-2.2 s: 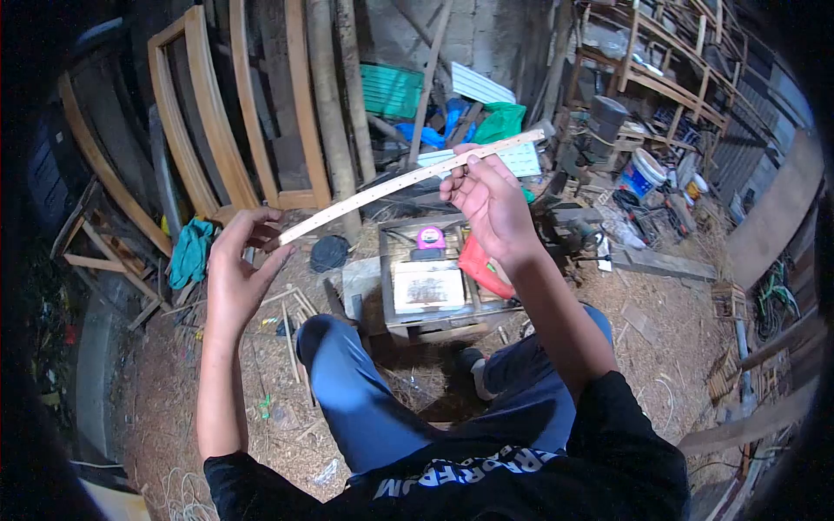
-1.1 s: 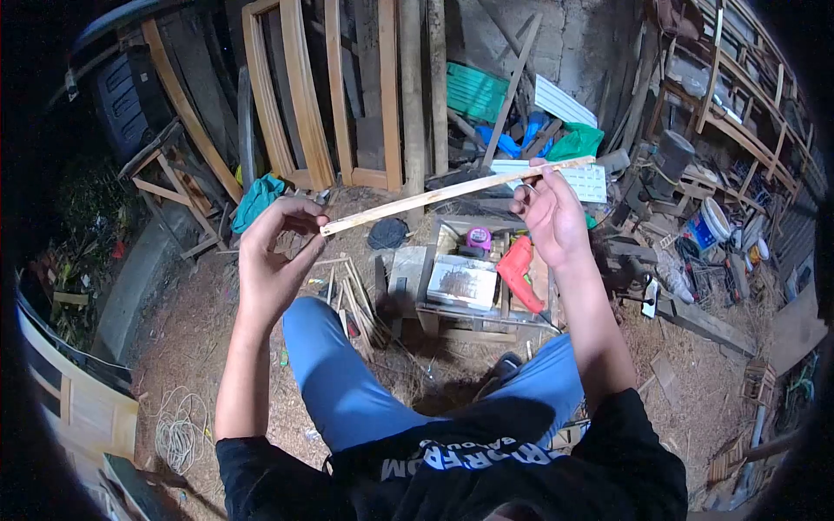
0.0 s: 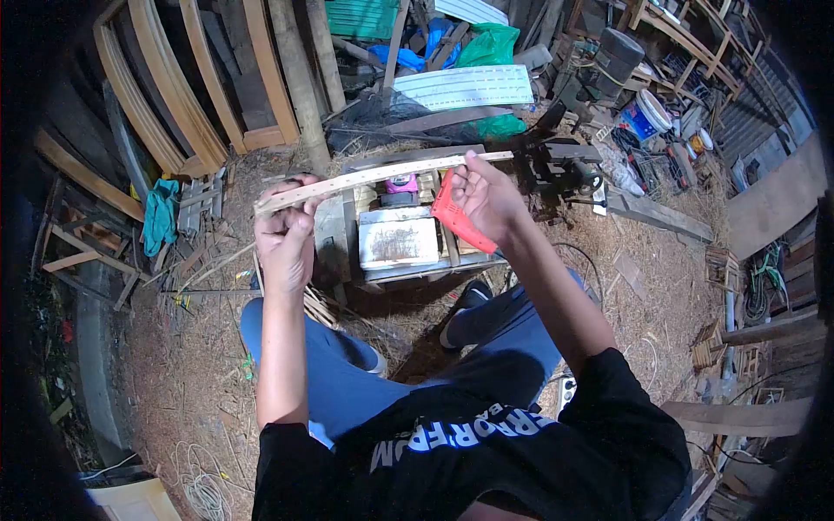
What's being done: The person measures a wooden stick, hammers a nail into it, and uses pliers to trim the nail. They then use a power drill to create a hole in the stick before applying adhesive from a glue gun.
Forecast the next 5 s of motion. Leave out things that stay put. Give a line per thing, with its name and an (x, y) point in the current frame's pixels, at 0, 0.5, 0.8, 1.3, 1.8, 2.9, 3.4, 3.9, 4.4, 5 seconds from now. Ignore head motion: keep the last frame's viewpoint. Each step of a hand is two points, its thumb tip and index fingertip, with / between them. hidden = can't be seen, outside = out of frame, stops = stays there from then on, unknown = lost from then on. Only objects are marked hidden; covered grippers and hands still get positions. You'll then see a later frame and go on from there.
thin wooden stick: (384, 171) (260, 182) (304, 207) (348, 240) (365, 234) (389, 225) (385, 225) (370, 229) (355, 236) (349, 242)
red power drill: (452, 212) (452, 212) (455, 203) (475, 192) (538, 210) (537, 251) (525, 250) stops
hammer with wooden handle: (448, 240) (448, 240) (448, 240) (448, 240) (448, 240) (448, 240) (448, 240) (448, 240) (448, 240) (452, 216)
left hand: (301, 217)/(291, 185) (209, 159)/(215, 141) (348, 172)/(346, 159) (382, 231)/(387, 218) (410, 230)/(418, 217) (414, 232)/(415, 215) (412, 230)/(415, 214) (405, 232)/(405, 215) (394, 238)/(400, 226) (381, 244)/(393, 228)
right hand: (469, 155)/(465, 161) (442, 232)/(446, 229) (464, 242)/(475, 209) (486, 224)/(493, 203) (534, 230)/(535, 233) (543, 255)/(529, 248) (522, 253)/(513, 259) (532, 238)/(535, 243) (439, 208)/(450, 200) (449, 223)/(461, 227)

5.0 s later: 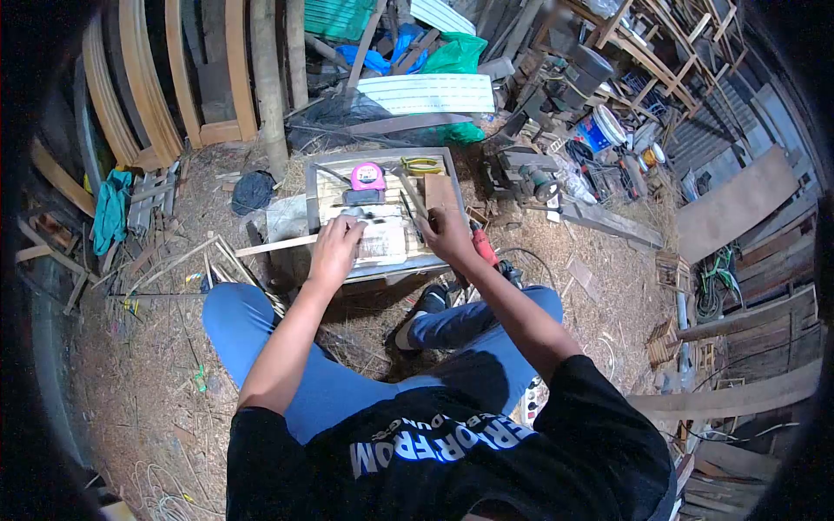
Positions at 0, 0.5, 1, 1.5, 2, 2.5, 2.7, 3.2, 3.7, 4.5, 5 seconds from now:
thin wooden stick: (317, 238) (311, 226) (318, 200) (311, 175) (325, 181) (335, 193) (335, 192) (341, 193) (326, 214) (314, 221) (323, 231)
hammer with wooden handle: (421, 215) (424, 229) (430, 228) (424, 233) (401, 236) (397, 237) (404, 230) (406, 243) (403, 225) (413, 210) (410, 237)
left hand: (350, 241)/(363, 225) (342, 236)/(360, 218) (329, 214)/(315, 216) (320, 159)/(332, 183) (344, 166)/(354, 189) (359, 182)/(366, 194) (358, 180)/(365, 194) (363, 177)/(368, 194) (350, 190)/(356, 213) (338, 193)/(346, 219) (347, 202)/(352, 227)
right hand: (419, 221)/(430, 226) (408, 224)/(411, 235) (419, 223)/(412, 225) (425, 248)/(425, 241) (411, 254)/(407, 229) (408, 258)/(405, 233) (412, 256)/(411, 229) (414, 263)/(414, 241) (412, 247)/(411, 226) (426, 235)/(421, 210) (425, 254)/(418, 235)

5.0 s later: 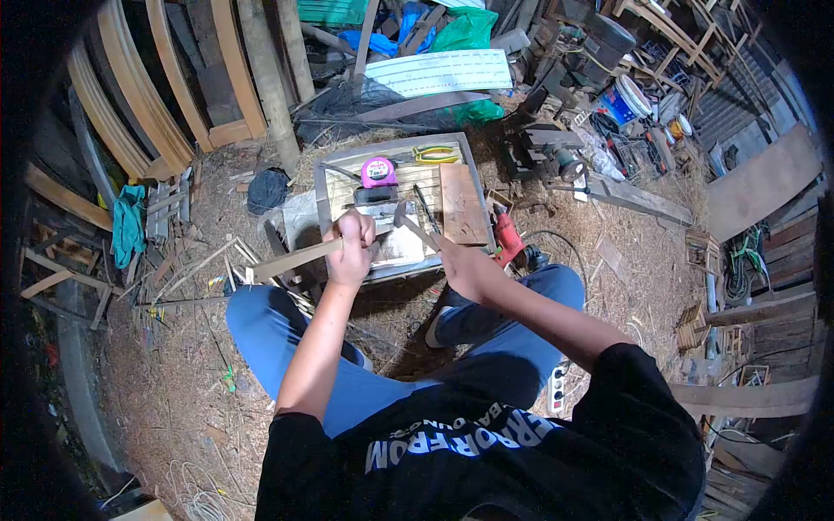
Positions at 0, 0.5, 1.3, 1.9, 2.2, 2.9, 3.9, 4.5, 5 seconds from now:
thin wooden stick: (326, 247) (346, 270) (332, 235) (329, 234) (303, 211) (323, 235) (344, 244) stops
hammer with wooden handle: (425, 237) (430, 233) (425, 226) (425, 247) (443, 222) (443, 237) (453, 240) stops
left hand: (348, 216)/(357, 239) (367, 240)/(369, 249) (348, 205)/(361, 229) (346, 204)/(358, 228) (307, 194)/(321, 203) (307, 228)/(311, 228) (390, 241)/(389, 232) (408, 199)/(394, 178) (405, 197)/(390, 174)
right hand: (441, 256)/(434, 235) (446, 249)/(441, 229) (441, 252)/(438, 228) (437, 267)/(436, 243) (451, 244)/(453, 236) (447, 255)/(449, 251) (460, 264)/(462, 263) (473, 272)/(474, 248) (472, 270)/(471, 242)

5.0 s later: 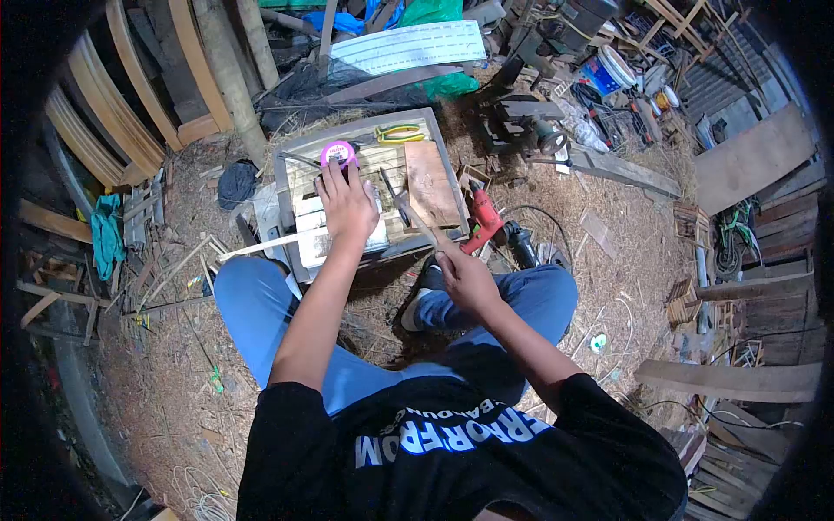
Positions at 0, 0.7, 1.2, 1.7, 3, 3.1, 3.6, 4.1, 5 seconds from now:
hammer with wooden handle: (424, 228) (424, 226) (427, 235) (433, 227) (432, 233) (441, 233) (437, 231) (423, 238) (433, 237)

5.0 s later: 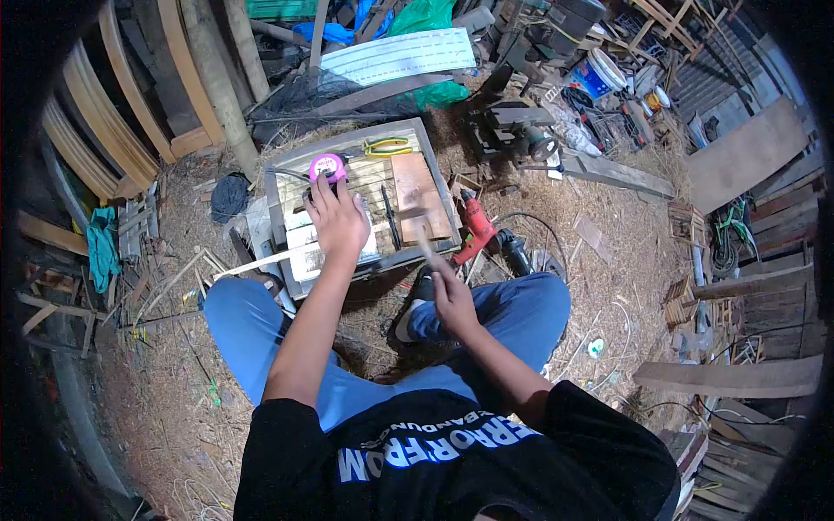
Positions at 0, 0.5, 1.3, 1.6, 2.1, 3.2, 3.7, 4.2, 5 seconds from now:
thin wooden stick: (300, 250) (299, 250) (286, 255) (298, 228) (269, 223) (172, 306) (173, 326) (205, 339) (155, 334)
hammer with wooden handle: (426, 247) (413, 253) (413, 195) (404, 209) stops
pliers with yellow-green handles: (383, 147) (383, 147) (383, 147) (383, 147) (377, 139) (317, 237) (365, 245) (404, 192) (342, 165)
left hand: (355, 198)/(337, 179) (354, 198)/(337, 181) (338, 246)/(333, 233) (318, 215)/(314, 210) (281, 210)/(285, 208) (204, 258)/(211, 251) (207, 285)/(211, 263) (245, 280)/(244, 253) (192, 279)/(189, 258)
right hand: (430, 278)/(429, 255) (428, 281)/(427, 251) (426, 218)/(426, 201) (398, 172)/(400, 165) (379, 152)/(380, 142) (364, 228)/(329, 228) (412, 246)/(379, 246) (402, 228)/(422, 199) (353, 196)/(364, 153)

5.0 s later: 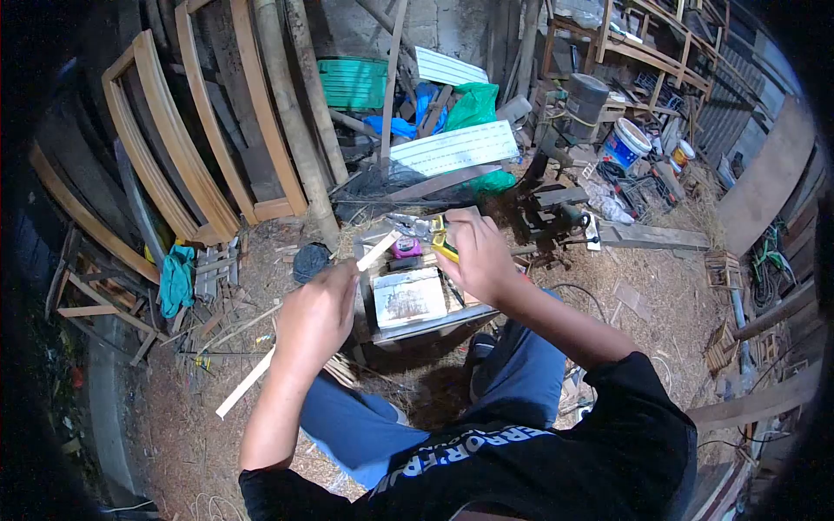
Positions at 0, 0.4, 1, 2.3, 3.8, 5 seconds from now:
thin wooden stick: (313, 313) (337, 309) (353, 312) (370, 322) (349, 331) (352, 300)
pliers with yellow-green handles: (437, 236) (447, 227) (458, 253) (463, 304) (491, 271) (487, 241)
left hand: (352, 283)/(349, 273) (373, 275)/(370, 264) (388, 290)/(385, 279) (392, 317)/(388, 311) (395, 304)/(391, 304) (400, 274)/(394, 264)
right hand: (440, 254)/(449, 230) (443, 240)/(459, 224) (450, 272)/(459, 275) (460, 337)/(460, 328) (493, 286)/(490, 260) (478, 265)/(475, 228)

